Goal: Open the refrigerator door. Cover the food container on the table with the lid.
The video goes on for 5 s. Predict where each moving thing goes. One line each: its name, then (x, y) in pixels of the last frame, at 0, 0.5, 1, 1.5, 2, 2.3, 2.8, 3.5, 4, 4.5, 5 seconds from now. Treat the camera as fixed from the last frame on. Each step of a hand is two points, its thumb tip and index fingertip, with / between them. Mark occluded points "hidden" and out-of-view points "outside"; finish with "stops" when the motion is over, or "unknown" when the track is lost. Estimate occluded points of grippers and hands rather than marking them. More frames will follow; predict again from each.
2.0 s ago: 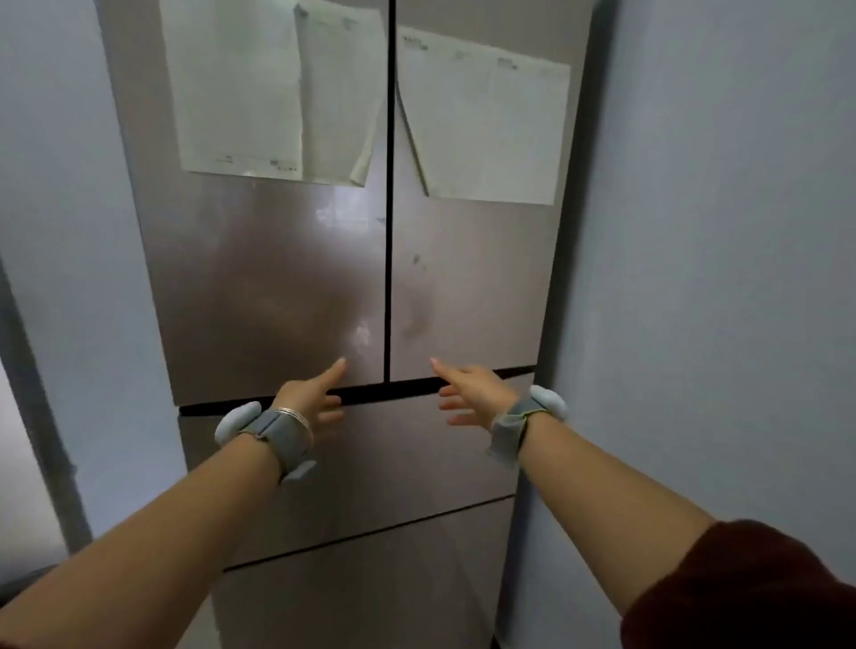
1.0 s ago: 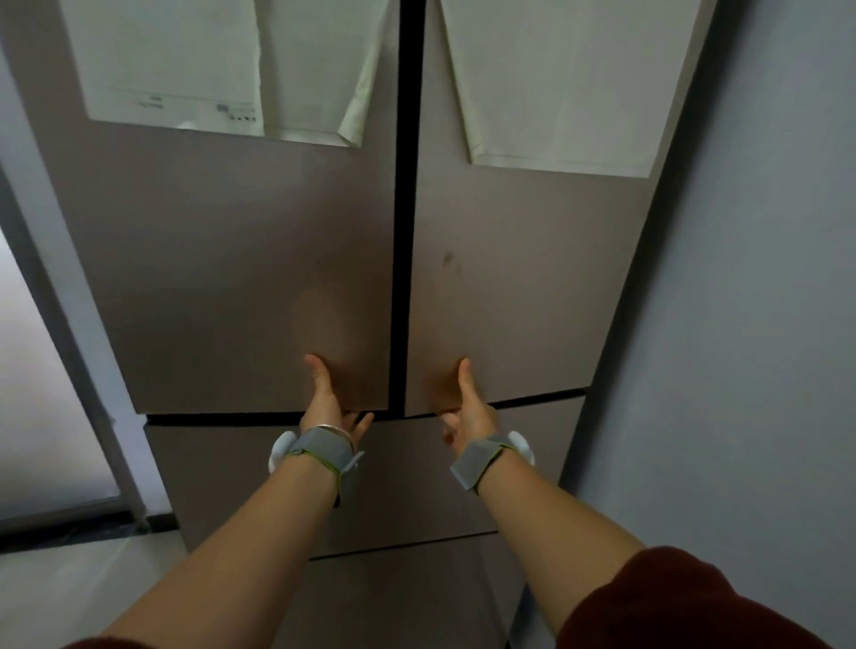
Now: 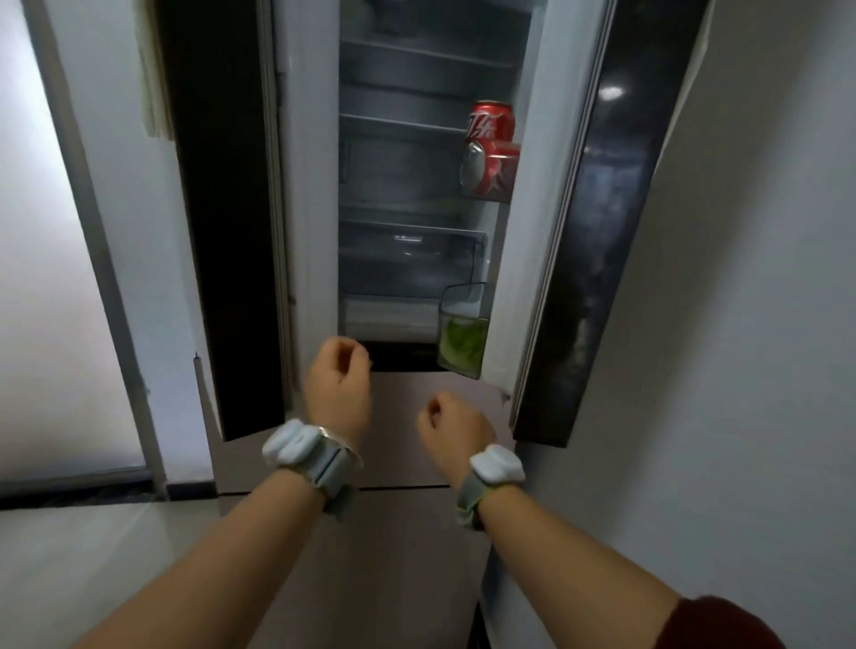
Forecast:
left refrigerator door: (241, 201) (209, 190) (85, 157) (14, 142) (20, 141) (19, 130) hidden hidden hidden hidden hidden
right refrigerator door: (575, 214) (626, 216) (605, 195) (589, 194) (549, 214) hidden hidden hidden hidden hidden hidden
left hand: (354, 347)/(367, 356) (325, 370)/(319, 350) (271, 346)/(268, 291) (170, 375)/(156, 348) (156, 348)/(146, 320) outside unknown
right hand: (428, 405)/(434, 420) (472, 343)/(474, 308) (459, 325)/(454, 304) (483, 336)/(476, 308) (380, 346)/(385, 338) (113, 486)/(110, 460) unknown

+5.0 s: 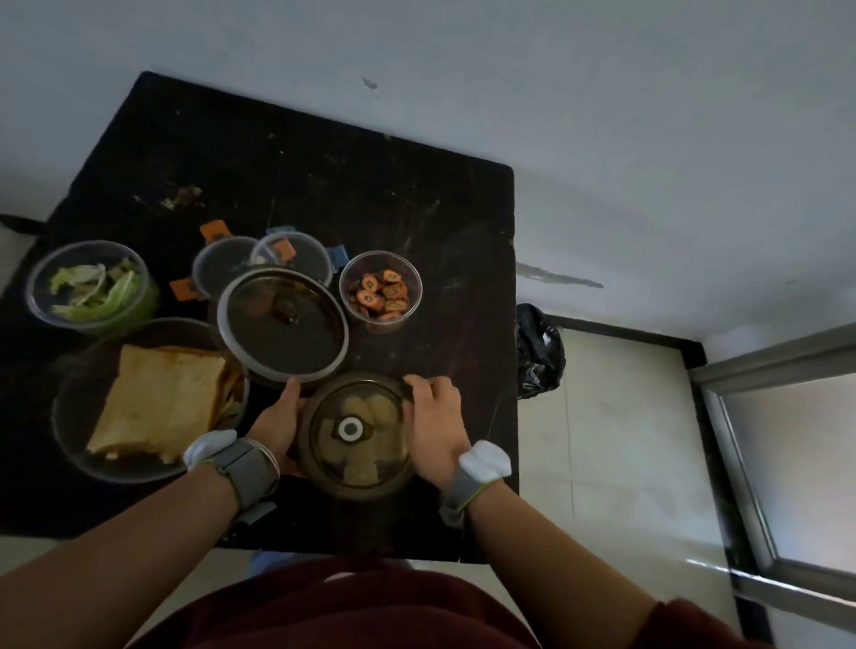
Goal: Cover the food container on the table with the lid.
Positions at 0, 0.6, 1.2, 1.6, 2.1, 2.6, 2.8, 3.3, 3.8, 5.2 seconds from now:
small brown lid: (357, 435) (362, 435) (377, 434) stops
small glass bowl of white buns: (356, 443) (362, 443) (377, 440) stops
large brown lid: (281, 325) (281, 325) (287, 328) (304, 282) (167, 391) (174, 402) (166, 398) (159, 407) stops
large glass bowl with sandwich: (151, 401) (151, 401) (151, 401) (238, 409) (150, 399) (174, 409) (171, 406) (164, 414) stops
clear lid with blue clips: (292, 262) (292, 262) (292, 262) (292, 262) (292, 262) (292, 262) (292, 262) (287, 260) (283, 233) outside
left hand: (290, 370)/(323, 405) (300, 410)/(319, 417) (174, 359)/(196, 355) (163, 357)/(186, 366) (71, 313)/(119, 348) (80, 344)/(114, 362) (77, 339)/(110, 355) (87, 325)/(99, 344) (107, 333)/(115, 352) outside
right hand: (404, 397)/(405, 376) (338, 452)/(336, 398) (305, 426)/(309, 360) (329, 314)/(317, 279) (203, 352)/(234, 317) (141, 400)/(158, 349) (133, 395)/(148, 344) (268, 306)/(282, 253) (295, 248)/(301, 233) outside/(23, 240)

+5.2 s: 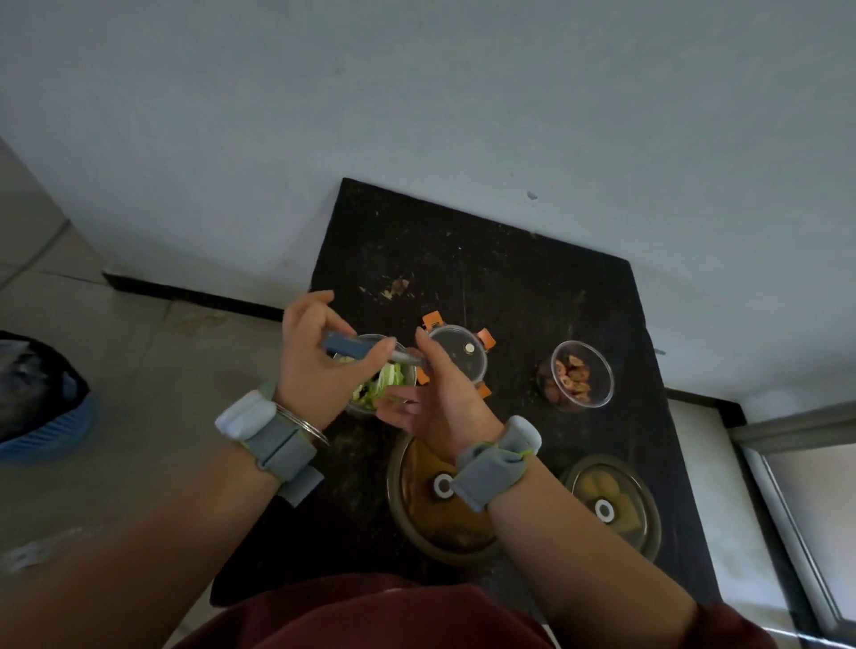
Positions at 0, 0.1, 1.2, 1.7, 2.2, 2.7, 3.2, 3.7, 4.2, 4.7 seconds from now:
clear lid with blue clips: (374, 352) (377, 358) (374, 364) (360, 367) (354, 374) (352, 378) (353, 382) (352, 383) (356, 380) (357, 378)
clear container of lettuce: (373, 383) (373, 383) (375, 375) (362, 376) (356, 382) (354, 387) (354, 387) (353, 388) (357, 386) (360, 384)
left hand: (394, 342)/(353, 336) (386, 347)/(355, 353) (349, 370)/(359, 365) (332, 371)/(346, 362) (334, 381)/(336, 370) (329, 386)/(334, 370) (349, 395)/(323, 347) (341, 436)/(322, 340) (358, 431)/(329, 338) (390, 389)/(376, 357)
right hand: (401, 334)/(390, 350) (404, 332)/(391, 339) (387, 363)/(395, 326) (372, 374)/(375, 330) (368, 389)/(370, 338) (365, 400)/(368, 345) (374, 418)/(378, 327) (390, 424)/(380, 341) (399, 405)/(383, 335) (441, 389)/(449, 341)

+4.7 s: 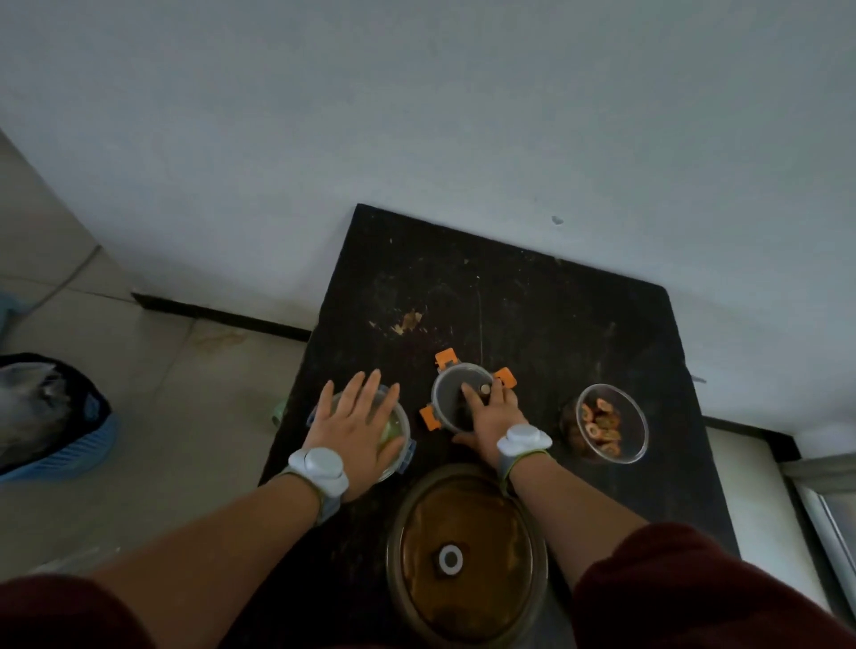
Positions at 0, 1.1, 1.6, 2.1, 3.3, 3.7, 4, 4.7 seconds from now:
clear lid with orange clips: (467, 397) (641, 423) (715, 386) (708, 412) (750, 432) (712, 418) (663, 427) (638, 417)
clear container of sausage slices: (606, 426) (606, 426) (606, 426) (606, 426) (606, 426) (606, 426) (603, 431) (587, 423)
left hand: (396, 442)/(383, 403) (642, 393)/(556, 343) (708, 347)/(663, 360) (764, 397)/(677, 385) (784, 413)/(686, 402) (700, 441)/(654, 390) (666, 438)/(639, 386) (607, 410)/(602, 366)
right hand: (454, 436)/(464, 381) (660, 424)/(642, 415) (737, 393)/(693, 399) (708, 399)/(654, 403) (790, 437)/(687, 399) (703, 451)/(695, 371) (649, 477)/(643, 393) (637, 460)/(629, 379)

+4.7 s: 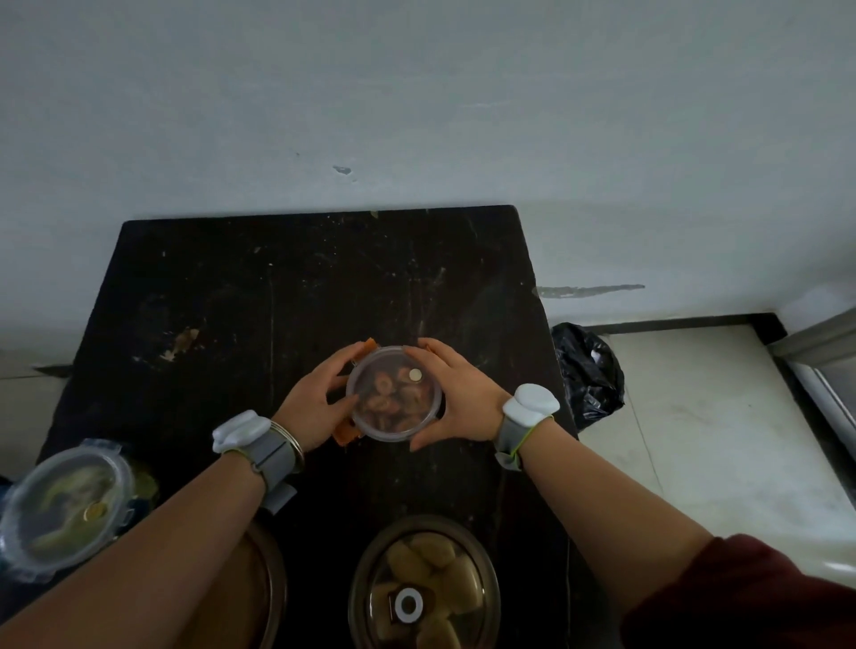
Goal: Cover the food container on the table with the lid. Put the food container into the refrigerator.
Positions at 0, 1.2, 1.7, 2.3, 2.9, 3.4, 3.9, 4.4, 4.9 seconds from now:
large brown lid: (198, 609) (198, 609) (198, 609) (198, 609) (198, 609) (179, 632) outside hidden hidden
large glass bowl with sandwich: (205, 614) (205, 614) (205, 614) (205, 614) (205, 614) (181, 643) outside hidden hidden
clear lid with orange clips: (393, 393) (390, 395) (394, 394) (390, 394) (263, 406) (249, 506) outside hidden hidden
clear container of sausage slices: (393, 401) (390, 401) (394, 401) (390, 401) (249, 420) (244, 514) outside hidden hidden
left hand: (369, 392)/(366, 339) (360, 444)/(365, 341) (368, 442)/(372, 346) (345, 421)/(355, 388) (119, 509)/(122, 509) (143, 596)/(169, 575) outside unknown
right hand: (408, 443)/(405, 344) (410, 451)/(430, 345) (415, 445)/(434, 345) (397, 386)/(407, 366) (263, 397)/(259, 392) (234, 504)/(269, 481) outside/(458, 637) unknown

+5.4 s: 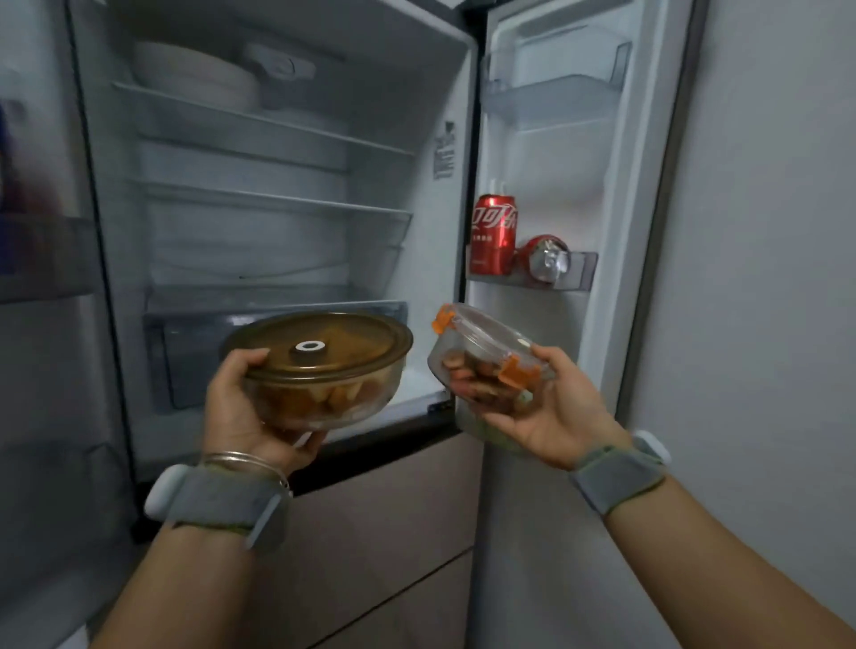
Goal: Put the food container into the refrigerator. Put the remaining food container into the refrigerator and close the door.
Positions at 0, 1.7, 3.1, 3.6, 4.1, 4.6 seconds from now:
large brown lid: (321, 347) (282, 262) hidden hidden hidden hidden
large glass bowl with sandwich: (322, 383) (284, 281) hidden hidden hidden hidden
clear container of sausage slices: (487, 365) (334, 283) hidden hidden hidden hidden
left hand: (285, 353)/(309, 349) (260, 252)/(264, 253) unknown
right hand: (522, 356)/(475, 363) (336, 244)/(337, 256) unknown

